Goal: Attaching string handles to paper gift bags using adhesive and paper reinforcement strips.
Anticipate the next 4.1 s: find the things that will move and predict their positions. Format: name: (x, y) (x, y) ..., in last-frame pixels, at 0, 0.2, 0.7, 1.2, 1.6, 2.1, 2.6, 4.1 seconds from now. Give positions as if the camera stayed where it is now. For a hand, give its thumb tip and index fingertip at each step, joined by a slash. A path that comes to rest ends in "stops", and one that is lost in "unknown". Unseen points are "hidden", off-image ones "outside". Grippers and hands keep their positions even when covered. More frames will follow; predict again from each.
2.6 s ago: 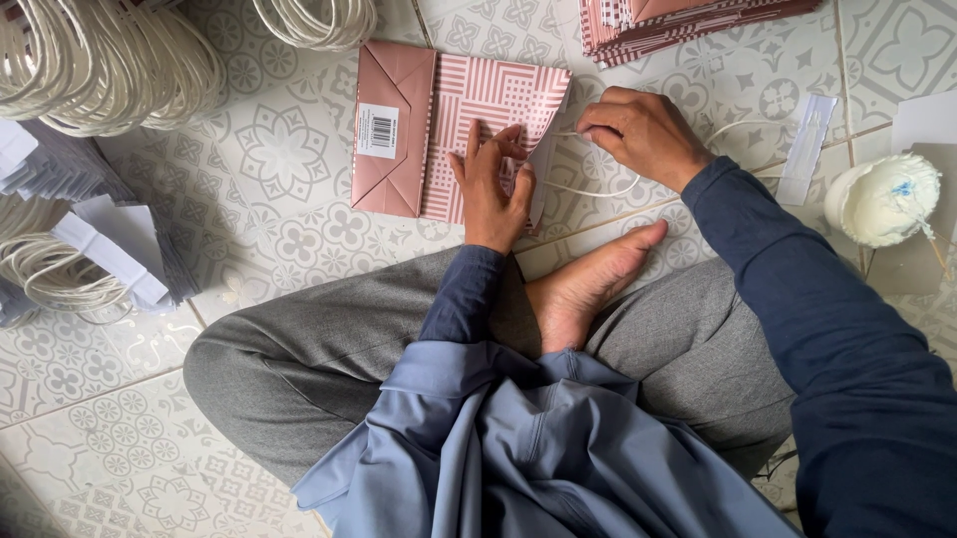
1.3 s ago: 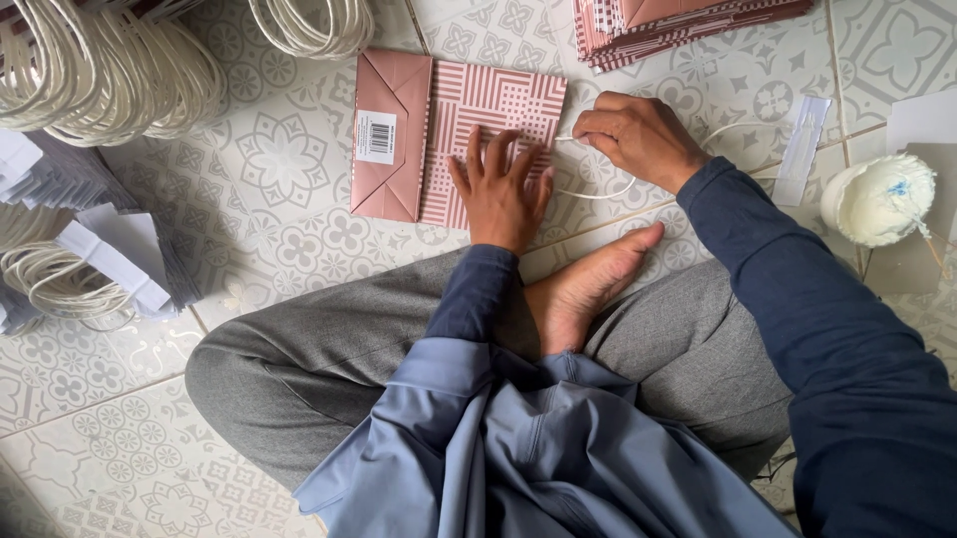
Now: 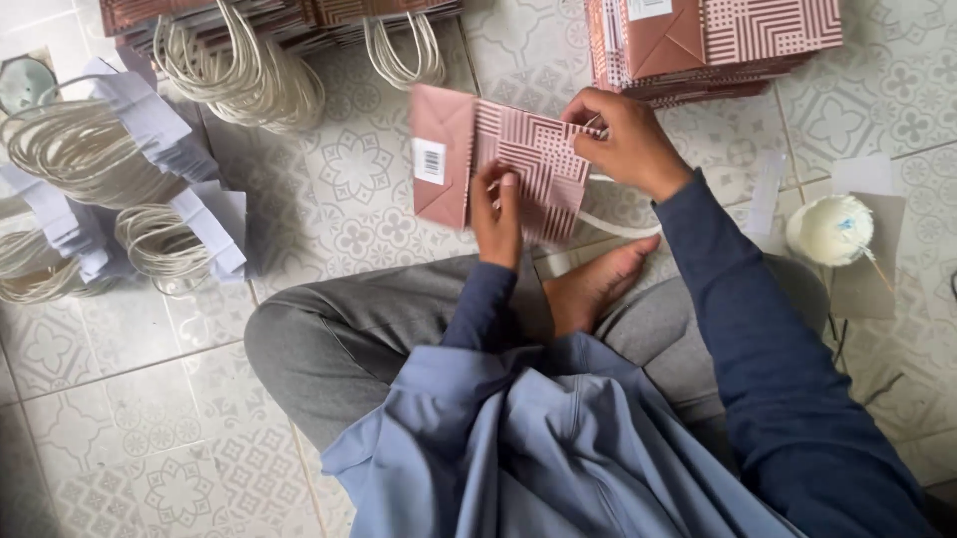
pink and copper patterned gift bag: (498, 164) (477, 174) (480, 189) (479, 187) (483, 180) (488, 170) stops
white string handle with paper strip: (613, 209) (605, 206) (587, 199) (587, 199) (549, 180) (549, 177) (557, 183) (583, 192)
white string handle with paper strip: (752, 190) (752, 190) (708, 186) (730, 147) (608, 196) (582, 187) (578, 198) (585, 199)
left hand: (507, 179)/(498, 163) (447, 217)/(455, 184) (554, 251)/(528, 190) (551, 216)/(517, 176) (529, 204)/(512, 172) (532, 196)/(518, 167) (535, 200)/(520, 172) (538, 153)/(527, 125)
right hand: (579, 136)/(569, 127) (580, 206)/(541, 200) (705, 148)/(706, 151) (758, 176)/(784, 151) (651, 192)/(639, 182) (594, 161)/(586, 160) (597, 172)/(580, 168) (591, 177)/(582, 169)

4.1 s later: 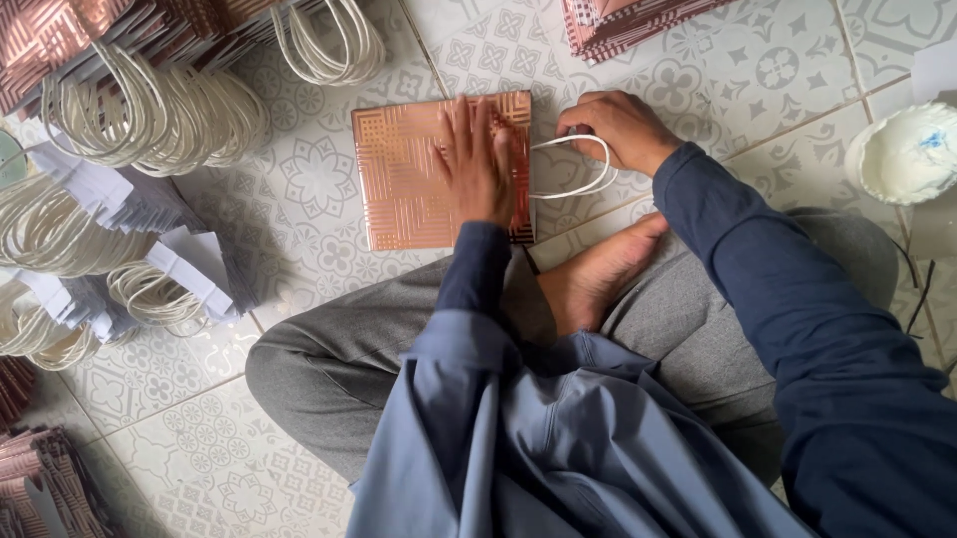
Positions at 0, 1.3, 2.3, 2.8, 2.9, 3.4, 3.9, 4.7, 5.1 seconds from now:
pink and copper patterned gift bag: (443, 170) (437, 165) (435, 182) (417, 215) (380, 192) outside outside stops
white string handle with paper strip: (568, 164) (571, 162) (557, 179) (559, 217) (533, 232) (329, 39) (308, 35) hidden hidden
white string handle with paper strip: (574, 169) (574, 167) (557, 183) (562, 222) (537, 236) (331, 45) (310, 40) hidden hidden
left hand: (501, 133)/(484, 99) (522, 118)/(497, 82) (456, 219)/(422, 209) (466, 260)/(423, 252) (424, 262)/(388, 238) (201, 31)/(235, 17) (220, 44)/(226, 34) outside outside
right hand: (575, 143)/(562, 136) (593, 127)/(568, 125) (511, 110)/(508, 93) (492, 168)/(490, 136) (487, 162)/(469, 100) outside outside outside outside

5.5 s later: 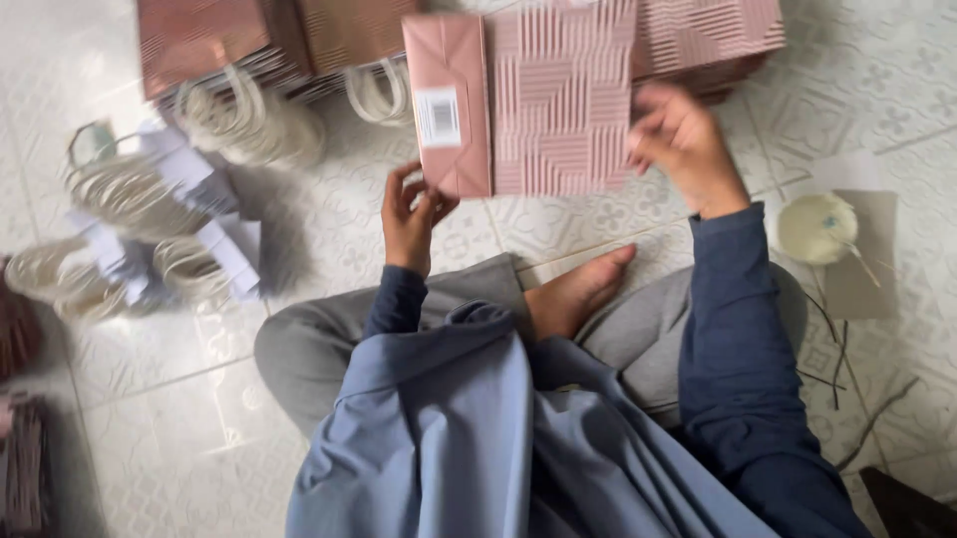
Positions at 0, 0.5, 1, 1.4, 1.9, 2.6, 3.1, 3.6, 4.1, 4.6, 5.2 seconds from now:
pink and copper patterned gift bag: (520, 102) (495, 198) (496, 187) stops
white string handle with paper strip: hidden hidden hidden (210, 267) (209, 268) (620, 195) (669, 163) (678, 174) (667, 186) stops
white string handle with paper strip: hidden hidden hidden (212, 272) (216, 271) (619, 191) (663, 153) stops
thin glue stick with blue tip: (854, 253) (854, 253) (854, 253) (854, 253) (854, 253) (854, 253) (854, 253) (854, 253) (854, 253) (868, 249) (857, 231)
left hand: (434, 190)/(422, 167) (434, 253)/(417, 227) (203, 295)/(167, 288) (208, 300)/(190, 298) (152, 306)/(118, 299) (549, 213)/(553, 208) (615, 164)/(612, 160) (676, 197)/(675, 206) (675, 199)/(690, 200) stops
right hand: (629, 142)/(639, 99) (563, 219)/(565, 189) (343, 280)/(327, 265) (240, 270)/(269, 244) (238, 264)/(234, 244) (656, 192)/(668, 173) (712, 174)/(721, 147) (719, 194)/(733, 158) (912, 275)/outside (895, 262)/(903, 254) (884, 244)/(889, 234)

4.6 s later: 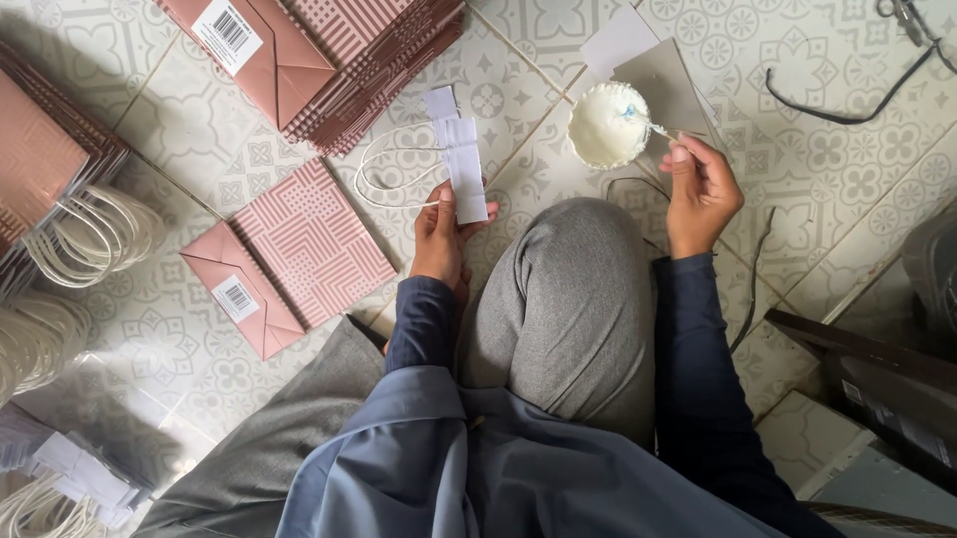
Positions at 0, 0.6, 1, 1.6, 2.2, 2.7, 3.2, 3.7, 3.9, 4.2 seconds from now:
white string handle with paper strip: (437, 173) (438, 176) (446, 180) (441, 178) (444, 178) (469, 192) (459, 211) (473, 213) stops
thin glue stick with blue tip: (662, 133) (637, 128) (508, 174) (498, 229) (489, 242) (499, 114) (456, 94) (482, 83) (570, 67) (631, 134)
left hand: (444, 189)/(464, 174) (446, 193)/(465, 177) (454, 198)/(473, 179) (444, 199)/(467, 180) (443, 198)/(465, 177) (477, 204)/(489, 198) (411, 200)/(401, 195) (387, 149)/(363, 137) (407, 166)/(414, 142) (426, 149)/(421, 149)
right hand: (683, 147)/(686, 134) (658, 143)/(655, 132) (526, 170)/(519, 164) (509, 226)/(490, 232) (493, 241)/(475, 257) (524, 112)/(511, 109) (473, 85)/(466, 84) (515, 77)/(506, 75) (623, 70)/(613, 65) (642, 134)/(636, 126)

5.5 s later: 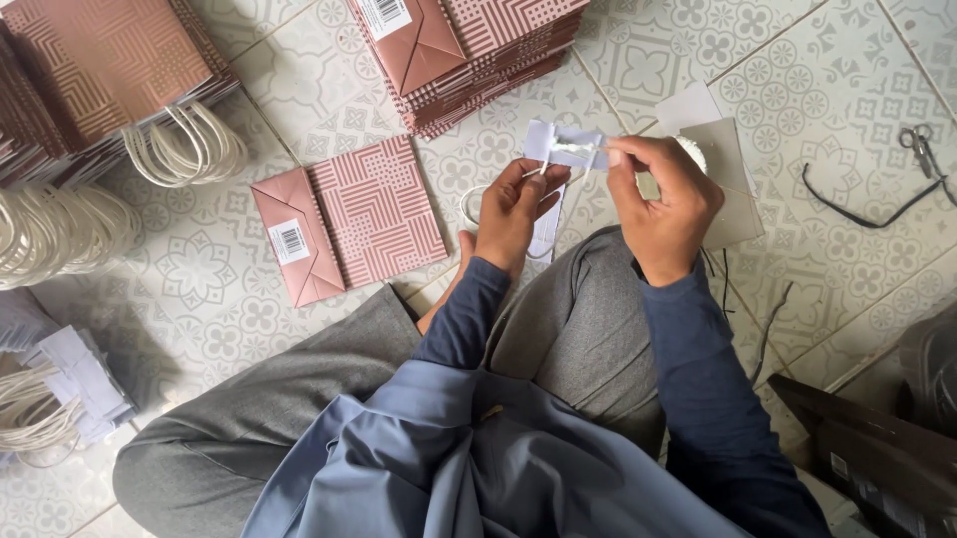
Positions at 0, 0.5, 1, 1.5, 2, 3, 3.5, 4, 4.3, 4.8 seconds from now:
pink and copper patterned gift bag: (350, 220) (350, 220) (350, 220) (350, 220) (350, 220) (350, 220) (350, 220) (322, 233) (310, 241) (287, 238)
white string handle with paper strip: (559, 169) (554, 171) (570, 174) (574, 174) (573, 180) (565, 183) (553, 174) (427, 206) (374, 267) (379, 217)
thin glue stick with blue tip: (589, 149) (647, 156) (573, 172) (722, 187) (709, 187) (696, 191) stops
left hand: (543, 179)/(554, 167) (534, 178)/(545, 166) (543, 182)/(554, 173) (536, 181)/(538, 178) (537, 188)/(545, 178) (534, 191)/(541, 180) (477, 207)/(488, 195) (399, 233)/(378, 221) (369, 234)/(359, 212) (343, 237)/(344, 238)
right hand: (624, 144)/(611, 139) (685, 158)/(672, 155) (598, 196)/(574, 196) (758, 210)/(759, 199) (733, 209)/(729, 192) (718, 222)/(726, 215) (568, 218)/(561, 213) (475, 220)/(476, 215) (432, 264)/(432, 266) (411, 238)/(406, 231)

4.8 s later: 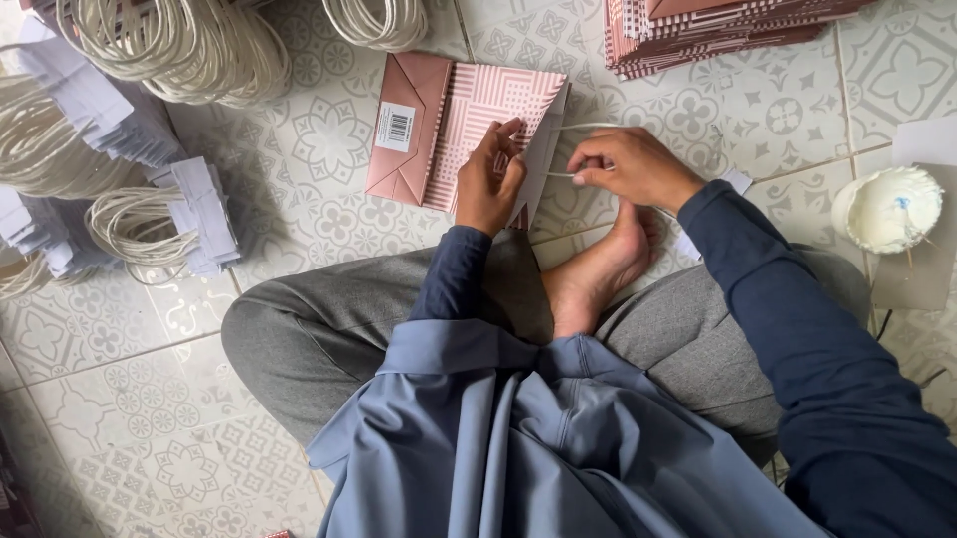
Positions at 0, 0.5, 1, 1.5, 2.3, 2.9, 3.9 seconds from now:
left hand: (517, 159)/(517, 159) (523, 164)/(522, 162) (527, 167)/(526, 165) stops

